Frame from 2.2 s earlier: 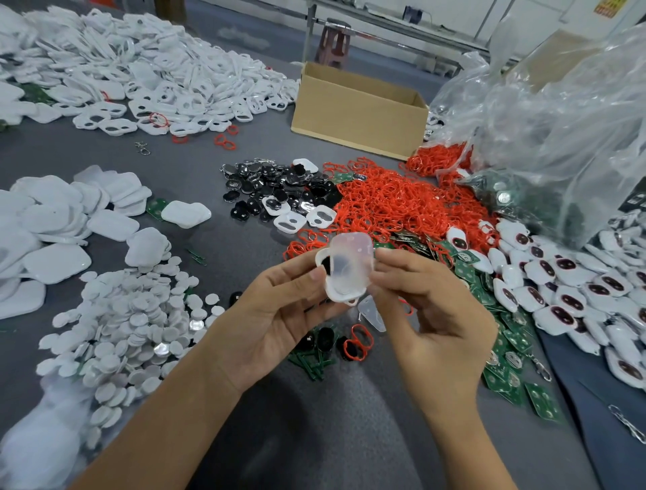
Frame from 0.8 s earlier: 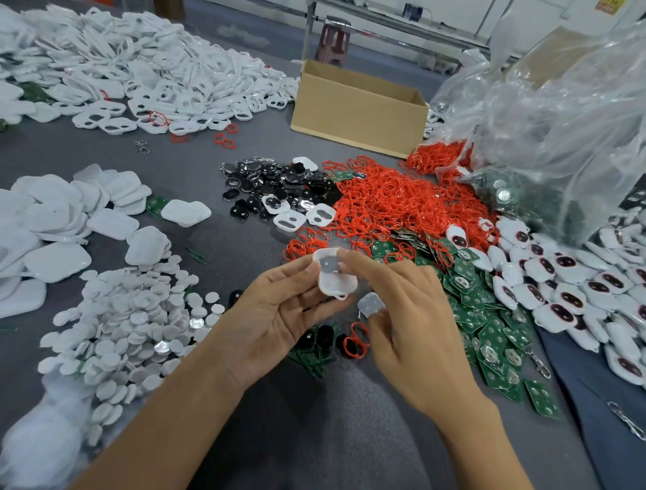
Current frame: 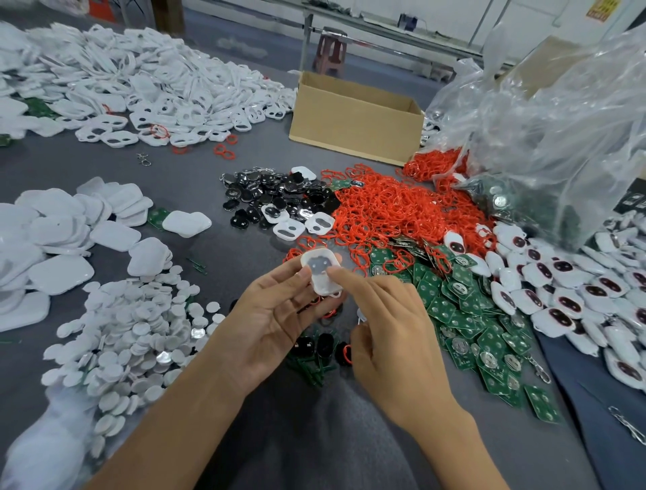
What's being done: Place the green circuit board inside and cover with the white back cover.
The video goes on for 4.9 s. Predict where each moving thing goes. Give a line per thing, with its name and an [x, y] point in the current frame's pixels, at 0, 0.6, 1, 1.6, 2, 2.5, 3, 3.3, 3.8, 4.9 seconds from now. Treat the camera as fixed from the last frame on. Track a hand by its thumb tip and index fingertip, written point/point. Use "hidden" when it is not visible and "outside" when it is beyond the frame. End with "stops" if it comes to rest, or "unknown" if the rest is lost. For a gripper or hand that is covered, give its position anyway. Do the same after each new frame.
white remote housing with black and red button: [322, 272] [316, 265] [317, 266] [320, 268] [324, 272] [316, 262] [322, 270] [320, 270] [328, 284] [301, 282]
green circuit board: hidden hidden hidden [347, 260] [339, 265] [316, 262] [326, 268] [321, 270] [328, 284] [300, 274]
left hand: [310, 266]/[330, 252] [301, 263]/[325, 248] [302, 265]/[325, 247] [309, 267]/[329, 246] [315, 271]/[333, 251] [311, 272]/[326, 250] [314, 273]/[330, 251] [313, 274]/[330, 255] [320, 282]/[343, 268] [306, 278]/[317, 270]
right hand: [367, 330]/[333, 267] [401, 294]/[403, 267] [397, 289]/[396, 272] [356, 269]/[354, 260] [347, 272]/[345, 267] [327, 279]/[324, 270] [330, 283]/[342, 260] [334, 282]/[332, 273] [334, 284]/[327, 264] [310, 289]/[311, 241]

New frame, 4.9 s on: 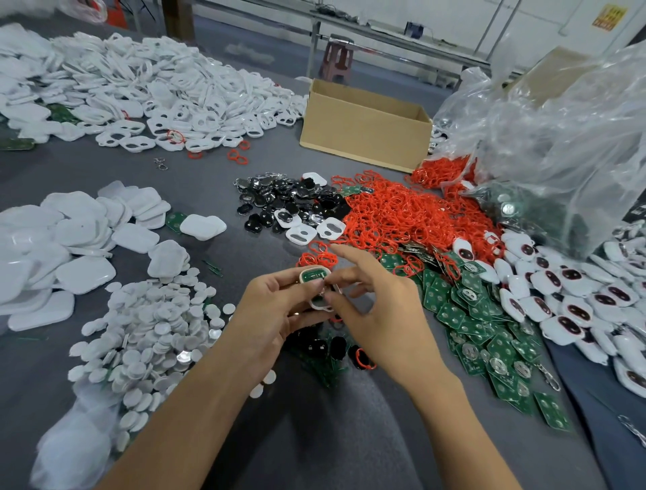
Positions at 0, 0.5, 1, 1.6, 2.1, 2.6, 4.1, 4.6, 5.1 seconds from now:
white remote housing with black and red button: [316, 286] [297, 279] [301, 284] [308, 289] [309, 288] [298, 279] [289, 281] [295, 279] [318, 290]
green circuit board: [315, 278] [295, 276] [300, 280] [307, 286] [308, 285] [297, 276] [283, 272] [292, 275] [316, 286]
white back cover: [200, 226] [200, 226] [200, 226] [200, 226] [200, 226] [200, 226] [215, 220] [309, 215] [353, 287]
left hand: [321, 282]/[332, 274] [300, 277]/[307, 268] [303, 282]/[312, 272] [310, 288]/[317, 276] [311, 286]/[319, 276] [299, 278]/[308, 268] [292, 281]/[303, 270] [300, 281]/[301, 266] [326, 291]/[329, 273]
right hand: [325, 293]/[327, 246] [321, 242]/[318, 220] [426, 252]/[412, 235] [479, 274]/[480, 257] [497, 267]/[488, 262] [410, 320]/[399, 295] [214, 209]/[205, 218] [310, 197]/[305, 216] [354, 289]/[348, 282]

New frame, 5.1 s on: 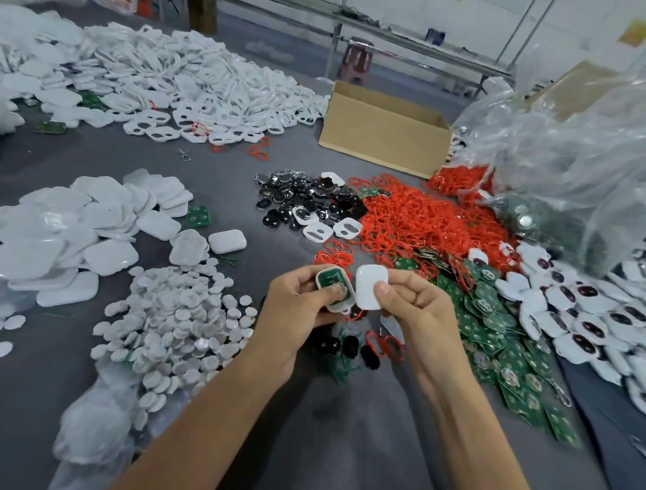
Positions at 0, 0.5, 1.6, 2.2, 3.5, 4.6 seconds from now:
white remote housing with black and red button: [335, 288] [331, 288] [330, 283] [330, 283] [325, 271] [362, 266]
green circuit board: [333, 284] [326, 280] [327, 276] [328, 278] [323, 269] hidden
white back cover: [370, 287] [342, 286] [368, 273] [375, 269] [388, 269] [395, 281]
left hand: [342, 289]/[347, 272] [344, 289]/[346, 272] [334, 286]/[338, 267] [338, 285]/[341, 267] [324, 274]/[340, 269] [353, 273]/[369, 242]
right hand: [372, 289]/[366, 282] [352, 281]/[347, 271] [393, 278]/[357, 272] [388, 267]/[359, 249] [403, 271]/[372, 265] [410, 275]/[402, 273]

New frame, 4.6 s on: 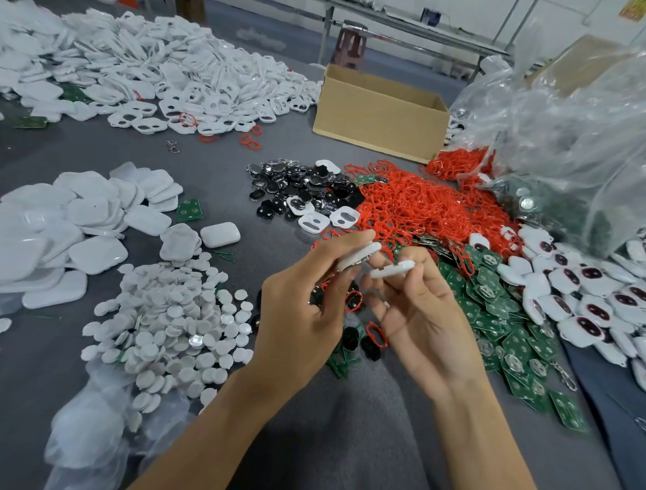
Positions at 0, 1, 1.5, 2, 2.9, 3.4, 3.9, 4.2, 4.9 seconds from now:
white remote housing with black and red button: [358, 256] [338, 274] [336, 273] [334, 274] [343, 285] [343, 283] [343, 282] [342, 285] [354, 275]
green circuit board: hidden [334, 265] [331, 264] [331, 266] [333, 279] hidden hidden hidden hidden
white back cover: [393, 270] [362, 267] [357, 266] [359, 266] [350, 274] [344, 278] [343, 277] [343, 282] [356, 272]
left hand: [349, 263]/[365, 230] [350, 277]/[353, 258] [351, 277]/[354, 254] [347, 276]/[348, 252] [338, 250]/[362, 265] [338, 262]/[355, 260] [333, 261]/[352, 261] [335, 266]/[349, 259] [358, 278]/[367, 258]
right hand: [409, 262]/[400, 261] [375, 273]/[364, 270] [367, 272]/[359, 265] [371, 271]/[361, 260] [363, 276]/[353, 264] [359, 275]/[352, 266] [353, 276]/[349, 258] [352, 284]/[346, 259] [358, 283]/[357, 260]

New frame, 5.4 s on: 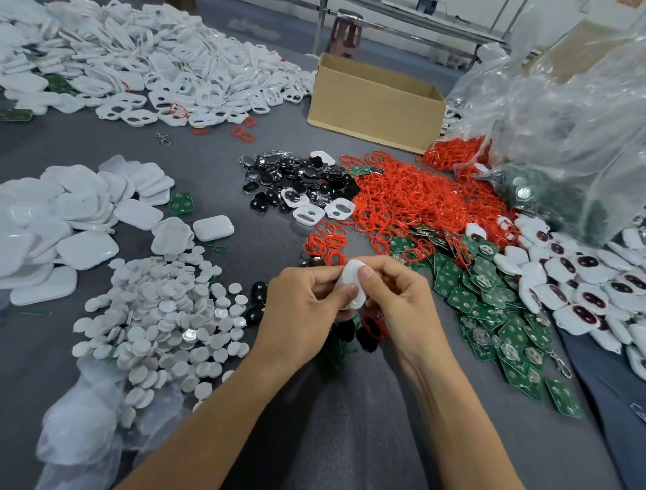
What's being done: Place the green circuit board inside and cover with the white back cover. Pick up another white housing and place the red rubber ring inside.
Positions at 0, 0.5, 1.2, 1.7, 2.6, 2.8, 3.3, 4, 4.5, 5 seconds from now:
white remote housing with black and red button: [351, 284] [348, 281] [359, 252] [351, 256] [343, 273] [343, 275] [342, 272] [403, 296] outside hidden
white back cover: [351, 284] [347, 281] [359, 254] hidden hidden hidden hidden hidden hidden hidden
left hand: [357, 287]/[369, 266] [351, 282]/[360, 263] [350, 260]/[352, 266] [351, 274]/[355, 261] [323, 260]/[342, 248] [321, 264]/[340, 252] [323, 259]/[337, 249] [328, 257]/[339, 251] [316, 243]/[323, 236] [258, 199]/[265, 183]
right hand: [358, 270]/[348, 267] [357, 264]/[344, 265] [369, 260]/[363, 242] [347, 275]/[350, 241] [341, 283]/[332, 265] [340, 280]/[334, 267] [337, 278]/[333, 263] [389, 293]/[388, 274] [645, 483]/outside [559, 384]/[582, 350]

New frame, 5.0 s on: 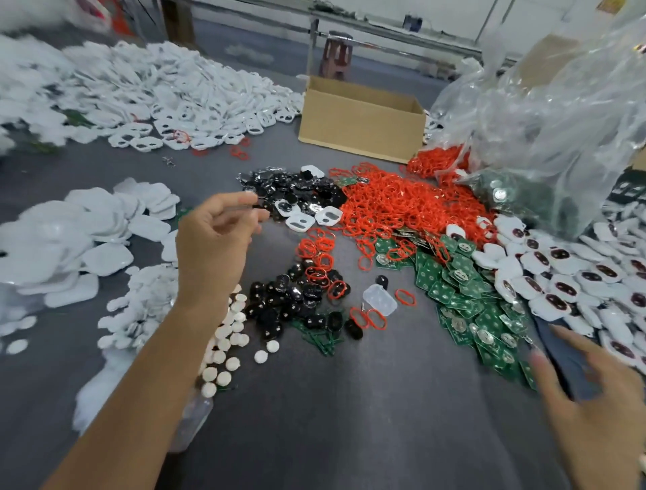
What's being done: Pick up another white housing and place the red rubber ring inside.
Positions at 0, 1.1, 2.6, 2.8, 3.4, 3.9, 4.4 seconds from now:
white housing with two oval holes: [300, 221] [298, 220] [283, 252] [280, 251] [281, 251] [270, 237] [269, 240]
red rubber ring: hidden hidden [330, 254] [325, 245] [324, 240] [311, 228] [309, 234]
left hand: [252, 209]/[257, 194] [200, 229]/[196, 216] [286, 261]/[295, 245] [290, 258]/[292, 245] [291, 257]/[295, 246] [304, 238]/[298, 238] [309, 242]/[305, 246]
right hand: [524, 360]/[542, 328] [289, 227]/[300, 230] [340, 253]/[330, 246] [335, 239]/[324, 232] [322, 237]/[318, 231] [305, 224]/[303, 217] [301, 225]/[294, 221]

